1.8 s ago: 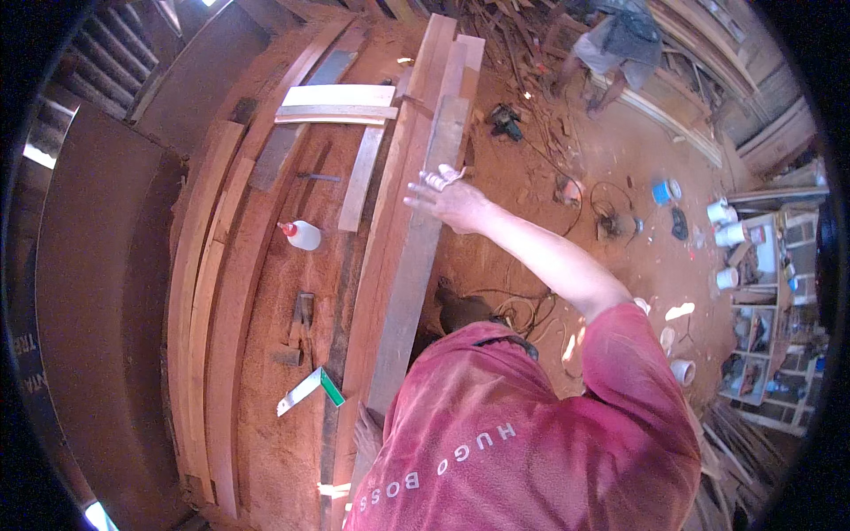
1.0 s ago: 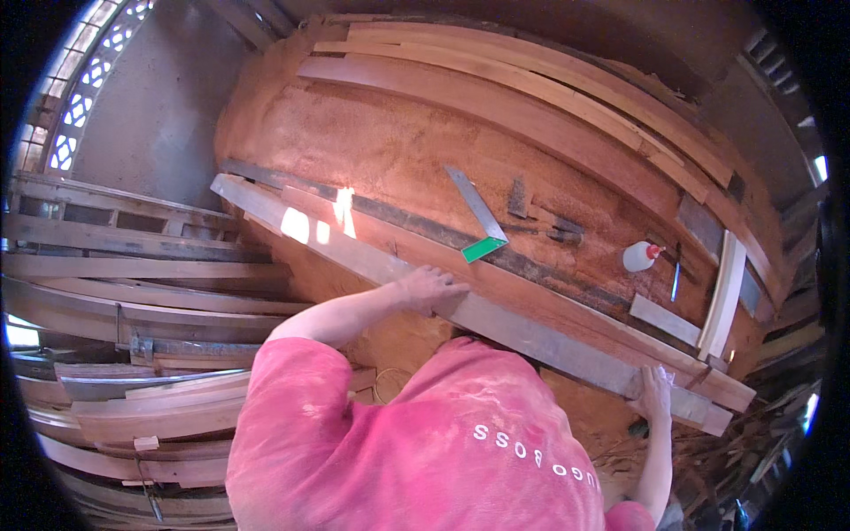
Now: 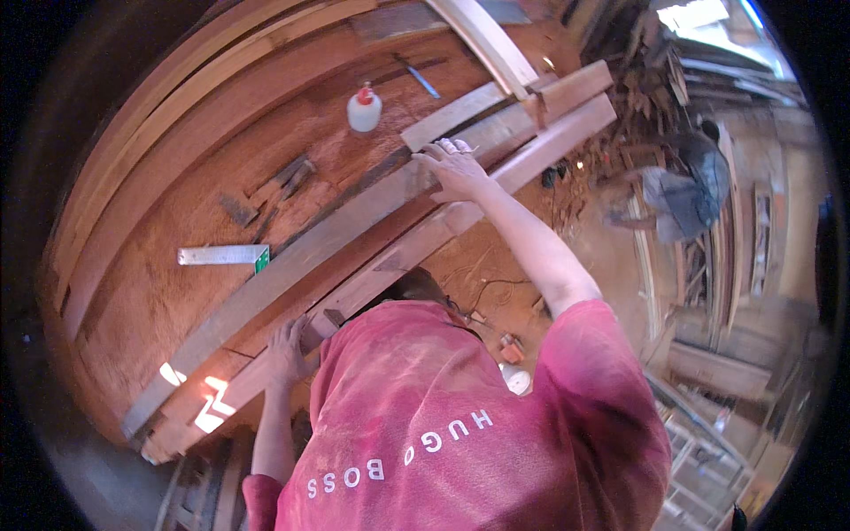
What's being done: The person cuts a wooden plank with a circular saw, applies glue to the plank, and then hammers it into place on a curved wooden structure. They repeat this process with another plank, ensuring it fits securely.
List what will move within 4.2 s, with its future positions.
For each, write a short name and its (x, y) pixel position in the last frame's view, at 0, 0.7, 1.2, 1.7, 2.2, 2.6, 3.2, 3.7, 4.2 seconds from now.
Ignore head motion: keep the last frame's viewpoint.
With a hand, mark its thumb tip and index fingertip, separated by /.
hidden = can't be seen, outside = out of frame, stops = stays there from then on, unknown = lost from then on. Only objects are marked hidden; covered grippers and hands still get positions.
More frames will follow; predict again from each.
long gray-brown wooden plank: (305, 252) (296, 274) (296, 274) (318, 245) (389, 261) (427, 271) (477, 217) (510, 192) (510, 192)
left hand: (320, 353)/(303, 317) (252, 387)/(245, 360) (225, 388)/(207, 359) (259, 311)/(243, 270) (254, 344)/(246, 296) (304, 345)/(287, 297) (360, 314)/(345, 265) (364, 312)/(347, 265) (377, 300)/(361, 252)
right hand: (437, 192)/(420, 157) (422, 251)/(410, 241) (342, 313)/(340, 308) (347, 306)/(344, 302) (423, 210)/(429, 184) (475, 198)/(494, 169) (502, 169)/(526, 170) (558, 149)/(542, 149) (553, 139)/(542, 142)

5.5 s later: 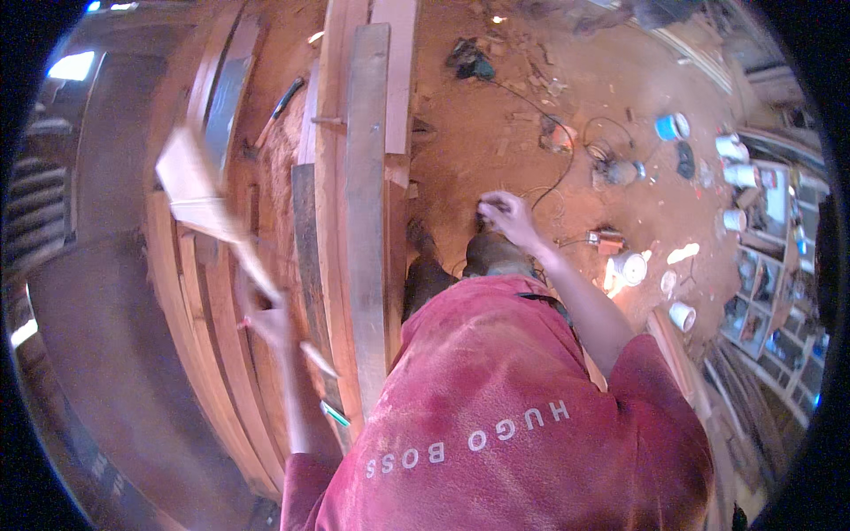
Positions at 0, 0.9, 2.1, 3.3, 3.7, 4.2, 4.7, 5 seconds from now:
long gray-brown wooden plank: (368, 299) (371, 346) (371, 323) hidden (364, 357) (366, 366) (367, 363) (373, 355)
pale wooden T-shaped saw guide: (197, 189) (323, 225) (321, 234) (300, 297) (333, 241) (322, 233) (311, 232) (294, 232)
blue and silver circular saw: (469, 60) (469, 60) (469, 60) (507, 44) (548, 83) (411, 175) (425, 184) (433, 176)
left hand: (278, 283)/(259, 273) (415, 292)/(370, 261) (419, 300)/(358, 274) (381, 337)/(346, 324) (424, 312)/(370, 281) (421, 305)/(367, 272) (412, 294)/(363, 273) (387, 294)/(353, 283)
right hand: (481, 209)/(481, 200) (388, 192)/(385, 197) (456, 133)/(460, 131) (520, 61)/(511, 52) (586, 108)/(581, 100) (471, 250)/(445, 215) (466, 276)/(439, 238) (438, 278)/(423, 244)

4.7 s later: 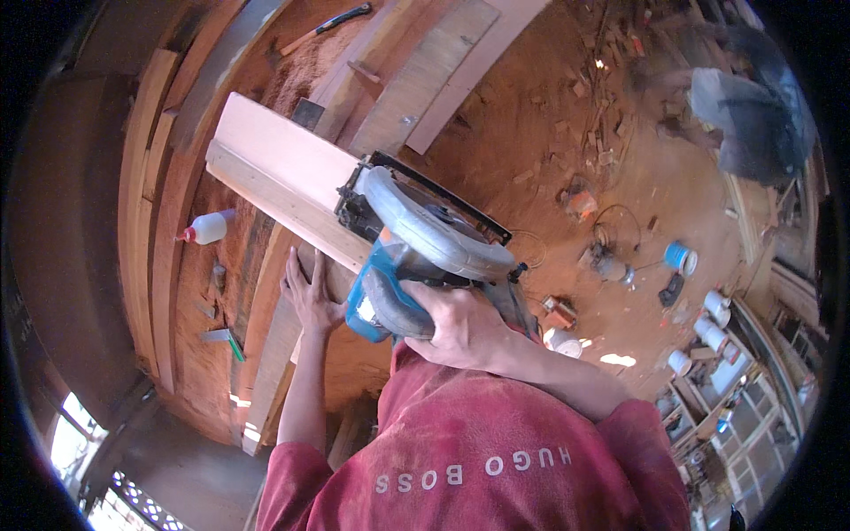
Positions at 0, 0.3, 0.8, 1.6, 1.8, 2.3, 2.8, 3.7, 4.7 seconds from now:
pale wooden T-shaped saw guide: (287, 178) (270, 171) (263, 166) stops
blue and silver circular saw: (418, 250) (404, 245) (393, 242) stops
left hand: (354, 290)/(317, 248) (330, 278)/(302, 253) (329, 275)/(294, 255) (331, 274)/(293, 255) (322, 268)/(284, 254) (322, 274)/(290, 255) (318, 275)/(296, 254) (328, 271)/(301, 249) (330, 273)/(291, 257)
right hand: (409, 337)/(404, 285) (380, 331)/(383, 289) (371, 324)/(380, 293) (374, 331)/(381, 293) (377, 330)/(383, 292) (370, 324)/(381, 290) stops

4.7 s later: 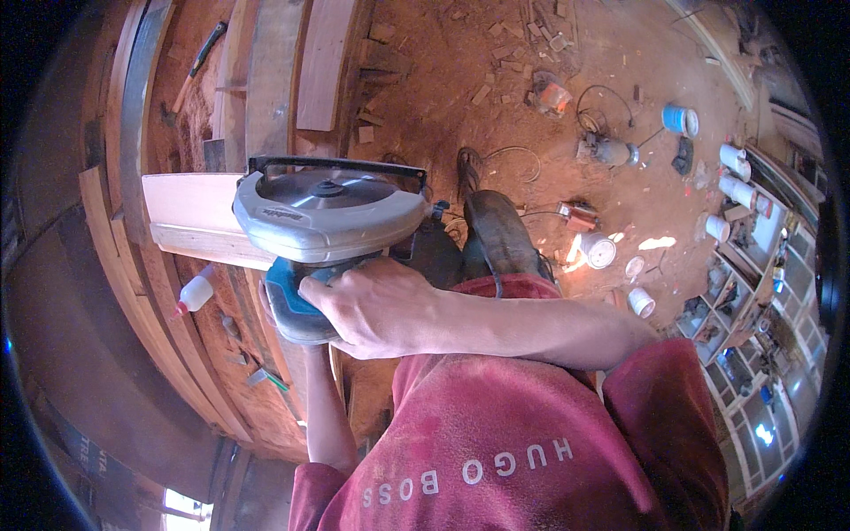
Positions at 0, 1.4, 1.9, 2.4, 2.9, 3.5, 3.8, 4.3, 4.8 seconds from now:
pale wooden T-shaped saw guide: (202, 215) hidden hidden hidden hidden (196, 220) (234, 208) (225, 227) (225, 227)
blue and silver circular saw: (327, 235) (293, 234) (282, 229) (267, 229) (253, 225) (134, 276) (614, 19) outside outside
right hand: (331, 329)/(324, 294) (314, 324)/(304, 289) (292, 320)/(287, 285) (279, 316)/(274, 282) (267, 316)/(265, 282) (281, 293)/(248, 235) (606, 78)/(612, 43) (525, 35)/(522, 10) (460, 20)/(460, 18)

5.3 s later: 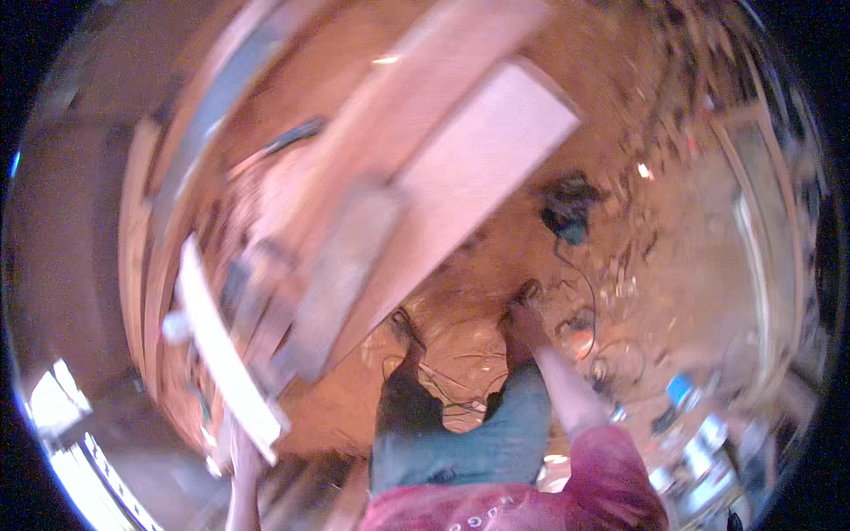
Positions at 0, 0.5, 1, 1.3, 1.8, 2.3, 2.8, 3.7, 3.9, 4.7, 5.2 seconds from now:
long gray-brown wooden plank: hidden (209, 472) (216, 456) (223, 455) (224, 458) (207, 508) (237, 482) (411, 239) (552, 182) hidden hidden
pale wooden T-shaped saw guide: (226, 352) (202, 340) (191, 219) (190, 231) stops
left hand: (270, 429)/(245, 392) (254, 429)/(234, 410) (239, 298)/(217, 278) (212, 383)/(189, 377) (234, 478)/(235, 459) (223, 488)/(216, 487) (191, 493)/(185, 490) (319, 523)/(400, 523) (435, 513)/(499, 482) unknown
right hand: (510, 318)/(512, 313) (526, 399)/(530, 389) (306, 390)/(279, 361) (326, 371)/(271, 344) (246, 421)/(186, 397) (287, 473)/(252, 469) (489, 481)/(485, 477) (478, 501)/(491, 503) (483, 496)/(496, 498) unknown

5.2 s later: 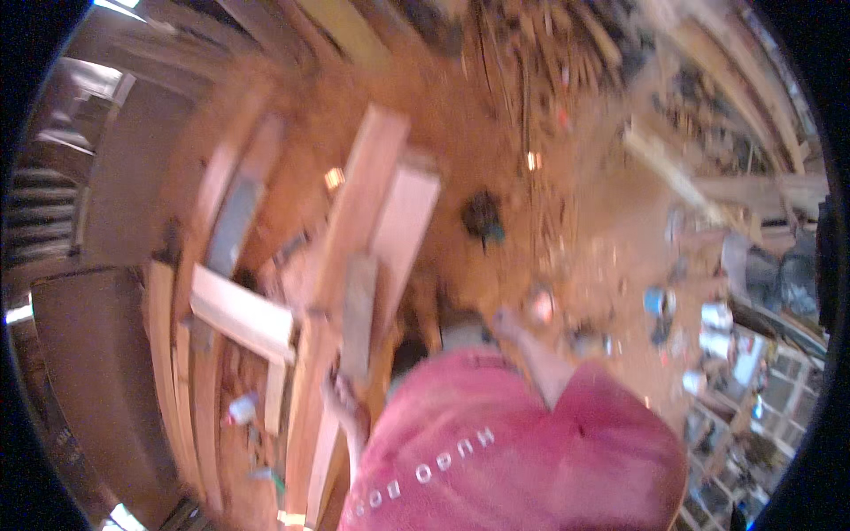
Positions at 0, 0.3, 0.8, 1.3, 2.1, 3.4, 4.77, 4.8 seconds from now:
short gray-brown plank offcut: (359, 313) (359, 313) (359, 325) (360, 351) (308, 513) (311, 507) stops
left hand: (337, 380)/(331, 371) (365, 380)/(359, 370) (368, 420)/(354, 418) (366, 452)/(364, 448) (452, 494)/(453, 486) (382, 529)/(386, 525) (321, 521)/(304, 513) (321, 521)/(304, 513)
right hand: (492, 319)/(495, 324) (498, 306)/(502, 304) (374, 308)/(346, 300) (386, 344)/(385, 327) (319, 502)/(300, 495) (321, 499)/(301, 495) (329, 493)/(304, 485) (328, 492)/(304, 484)

